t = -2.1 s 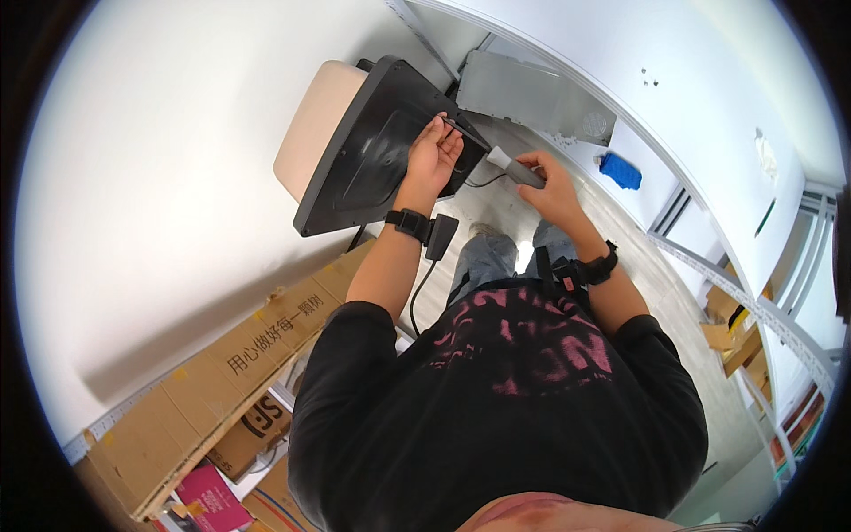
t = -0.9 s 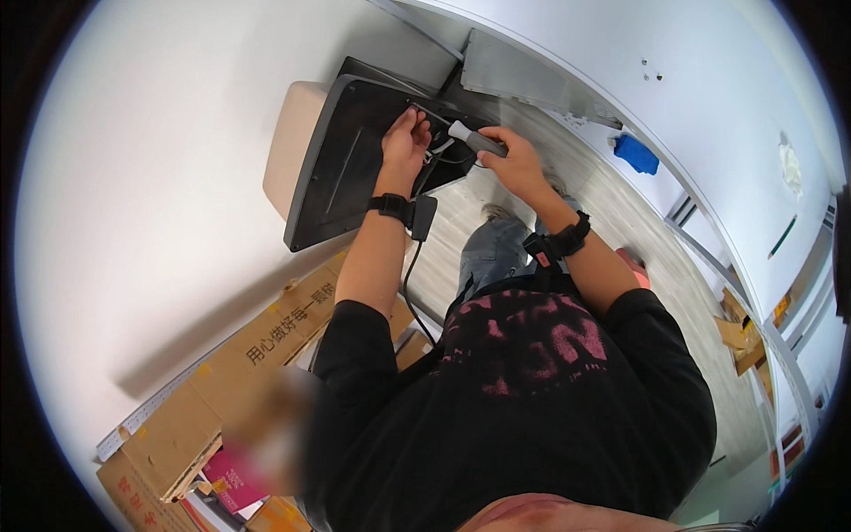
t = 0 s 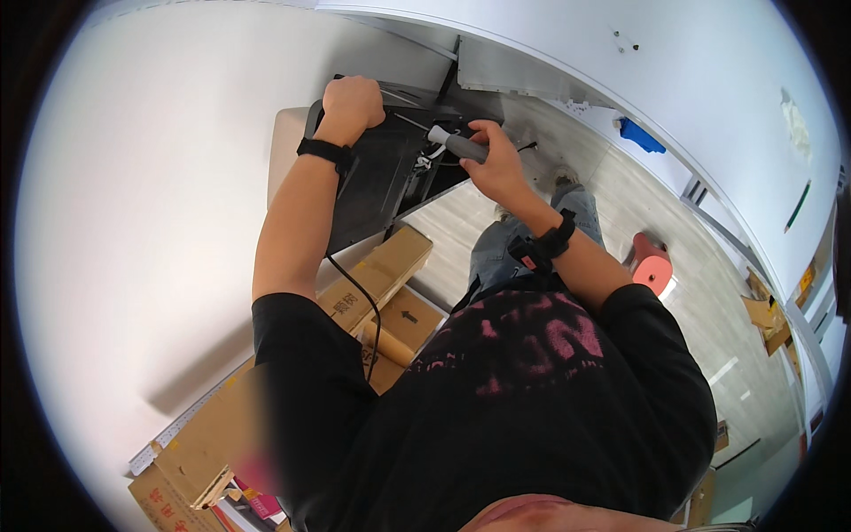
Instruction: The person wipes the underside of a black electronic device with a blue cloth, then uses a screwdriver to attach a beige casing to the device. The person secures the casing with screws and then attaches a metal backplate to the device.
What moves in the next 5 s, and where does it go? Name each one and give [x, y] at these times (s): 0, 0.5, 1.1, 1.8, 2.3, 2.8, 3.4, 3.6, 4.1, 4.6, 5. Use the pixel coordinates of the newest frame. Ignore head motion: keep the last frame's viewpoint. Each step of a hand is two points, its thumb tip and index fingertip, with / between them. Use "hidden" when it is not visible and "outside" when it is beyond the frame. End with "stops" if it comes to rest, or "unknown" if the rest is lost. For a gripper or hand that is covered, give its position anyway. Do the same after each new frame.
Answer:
gray-handled screwdriver: [441, 136] [442, 134] [439, 133] [437, 136] [437, 131] [436, 132] [437, 132] [435, 132] [488, 135] [663, 157] [692, 178]
small metal screw: [636, 47] [636, 47] [636, 47] [636, 47] [636, 47] [636, 47] [636, 47] [636, 47] [636, 47] [636, 47] [586, 59]
left hand: [367, 107]/[362, 106] [367, 107]/[364, 106] [366, 107]/[363, 106] [368, 108]/[362, 106] [368, 108]/[364, 106] [368, 108]/[362, 106] [368, 108]/[362, 106] [368, 108]/[361, 106] [372, 103]/[367, 99] [605, 44]/[606, 31] [611, 39]/[618, 40]
right hand: [464, 159]/[472, 126] [468, 148]/[485, 124] [466, 144]/[483, 123] [459, 152]/[477, 127] [459, 151]/[478, 127] [458, 149]/[475, 125] [462, 138]/[476, 128] [464, 133]/[467, 139] [527, 149]/[515, 148] [686, 200]/[676, 178] [706, 222]/[700, 199]

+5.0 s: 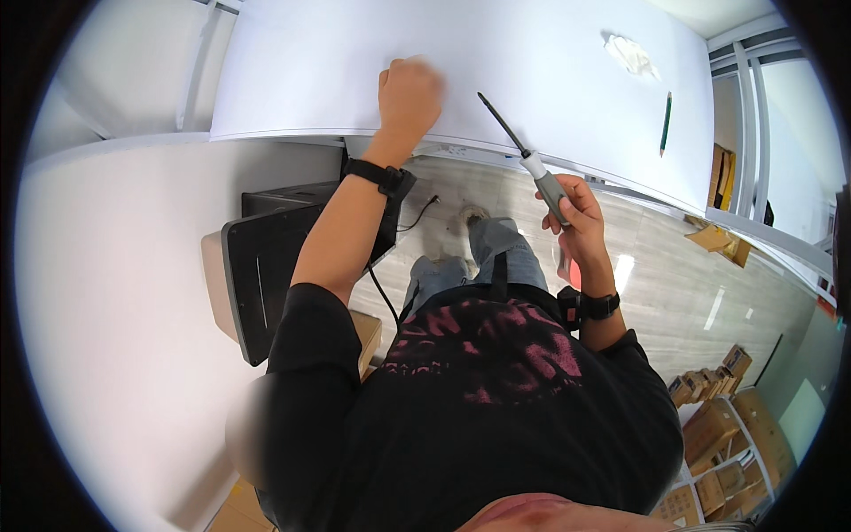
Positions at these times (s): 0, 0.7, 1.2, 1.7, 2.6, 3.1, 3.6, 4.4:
gray-handled screwdriver: [535, 166] [419, 197] [388, 219] [383, 222] [331, 243] [370, 230] [381, 216] [375, 215]
small metal screw: [398, 121] [325, 192] [294, 237] [289, 243] [277, 272] [317, 243] [334, 206] [333, 208]
left hand: [427, 88]/[432, 86] [311, 193]/[312, 185] [288, 242]/[284, 232] [286, 247]/[282, 239] [271, 276]/[272, 271] [315, 245]/[316, 241] [335, 211]/[337, 206] [330, 213]/[335, 208]
right hand: [563, 196]/[552, 180] [463, 204]/[445, 185] [429, 217]/[410, 200] [421, 217]/[407, 202] [365, 237]/[347, 222] [394, 233]/[387, 214] [396, 224]/[398, 215] [390, 221]/[394, 213]

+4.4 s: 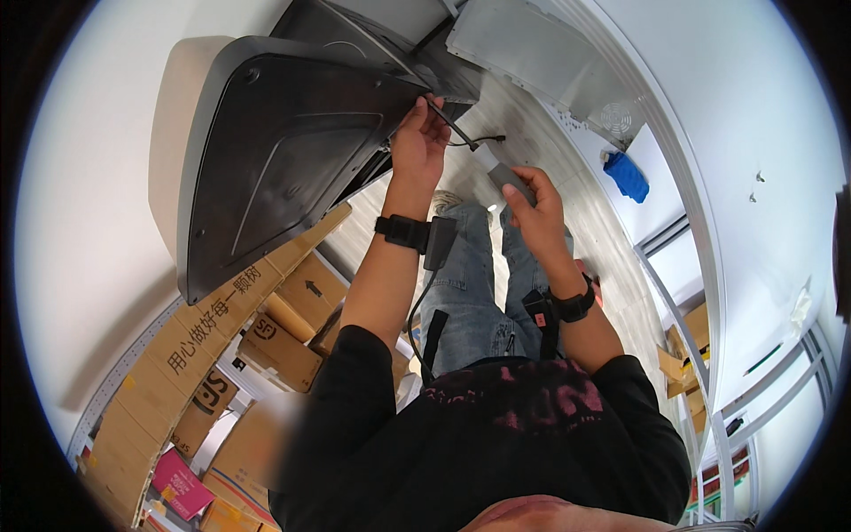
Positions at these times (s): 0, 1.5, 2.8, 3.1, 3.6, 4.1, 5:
gray-handled screwdriver: [485, 158] [479, 155] [476, 155] [475, 155] [480, 153] [479, 157] [697, 293]
left hand: [417, 100]/[427, 98] [437, 113]/[454, 113] [436, 111]/[451, 112] [433, 110]/[444, 107] [426, 109]/[436, 101] [423, 108]/[434, 97] [726, 156]/[735, 138]
right hand: [503, 188]/[509, 174] [510, 184]/[517, 170] [505, 186]/[506, 179] [502, 184]/[507, 177] [502, 183]/[514, 167] [515, 178]/[506, 174] [681, 337]/[695, 306]

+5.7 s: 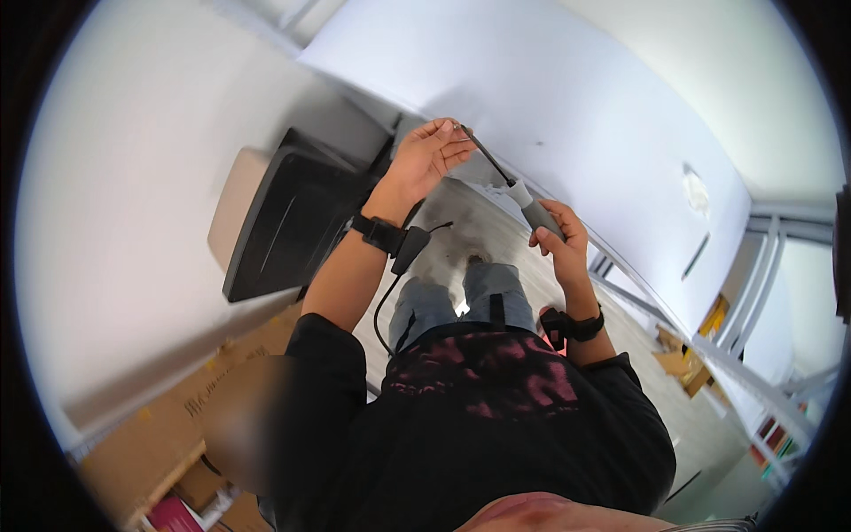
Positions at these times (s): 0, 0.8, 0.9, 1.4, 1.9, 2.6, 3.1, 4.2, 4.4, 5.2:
gray-handled screwdriver: [520, 194] [302, 277] [298, 287] [366, 295] [360, 303] [355, 300] stops
small metal screw: [460, 125] [240, 306] [245, 312] [321, 290] [320, 280] stops
left hand: [446, 123]/[454, 126] [240, 301]/[247, 299] [245, 308]/[253, 306] [323, 287]/[330, 285] [322, 280]/[327, 275] [320, 280]/[323, 279] [317, 277]/[308, 276] stops
right hand: [537, 230]/[537, 203] [333, 278]/[315, 261] [327, 285]/[309, 270] [386, 304]/[379, 287] [371, 318]/[374, 305] [365, 316]/[370, 302] [371, 315]/[380, 300] [363, 321]/[372, 306] stops

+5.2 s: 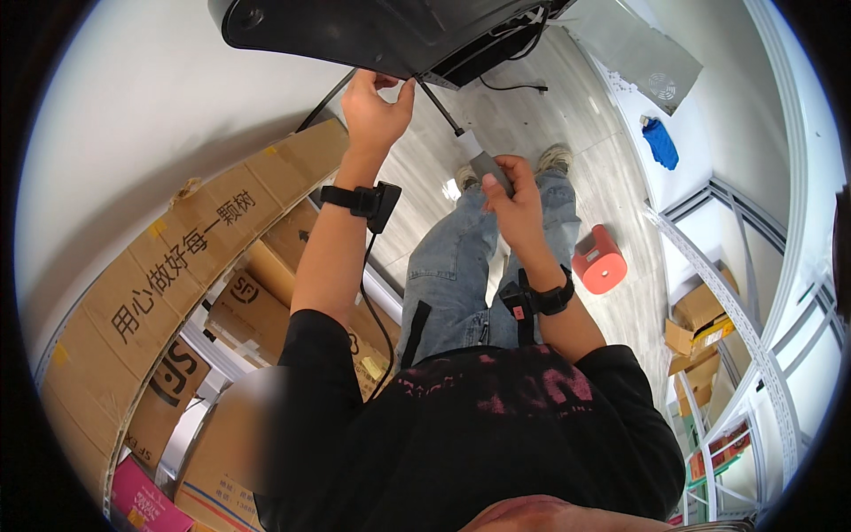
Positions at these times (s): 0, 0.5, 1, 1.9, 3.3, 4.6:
gray-handled screwdriver: [469, 145] [469, 147] [602, 184] [798, 215] [517, 192] [466, 132]
small metal screw: hidden hidden hidden [798, 120] [327, 118] [386, 53]
left hand: [411, 80]/[393, 72] [410, 81]/[392, 71] [437, 111]/[422, 113] [798, 117]/[800, 113] [305, 121]/[331, 114] [382, 57]/[394, 53]
right hand: [485, 177]/[493, 163] [483, 182]/[499, 164] [619, 216]/[620, 201] [794, 246]/[793, 233] [591, 231]/[589, 178] [487, 183]/[501, 153]

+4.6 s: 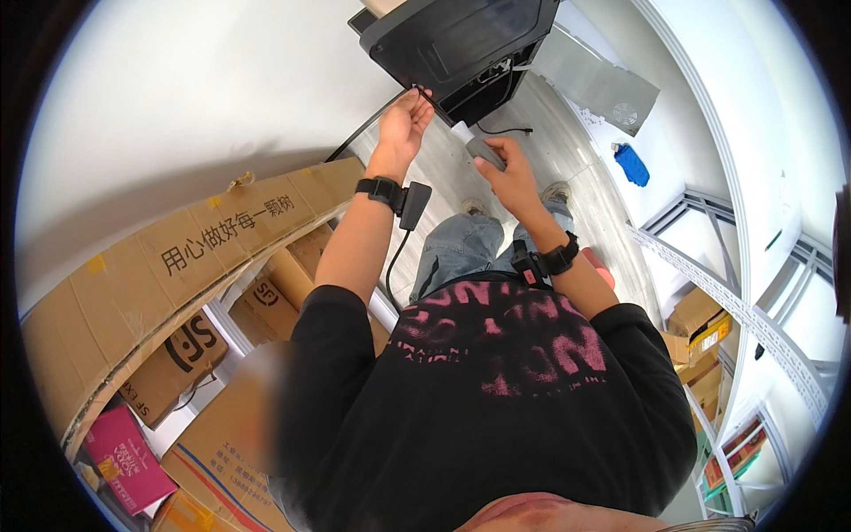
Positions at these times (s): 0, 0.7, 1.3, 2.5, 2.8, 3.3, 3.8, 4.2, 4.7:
gray-handled screwdriver: [463, 133] [461, 129] [458, 130] [462, 138] [497, 151] [593, 173] [575, 131] [564, 100] [599, 105]
left hand: [412, 90]/[420, 88] [411, 90]/[394, 77] [411, 90]/[396, 74] [411, 86]/[395, 70] [411, 86]/[392, 74] [408, 96]/[382, 83] [551, 136]/[551, 133] [562, 114]/[559, 102] [592, 123]/[593, 107]
right hand: [476, 162]/[484, 147] [481, 155]/[495, 141] [476, 160]/[490, 145] [497, 157]/[489, 159] [532, 173]/[523, 169] [605, 207]/[594, 196] [580, 153]/[577, 148] [564, 120]/[567, 116] [594, 101]/[595, 98]

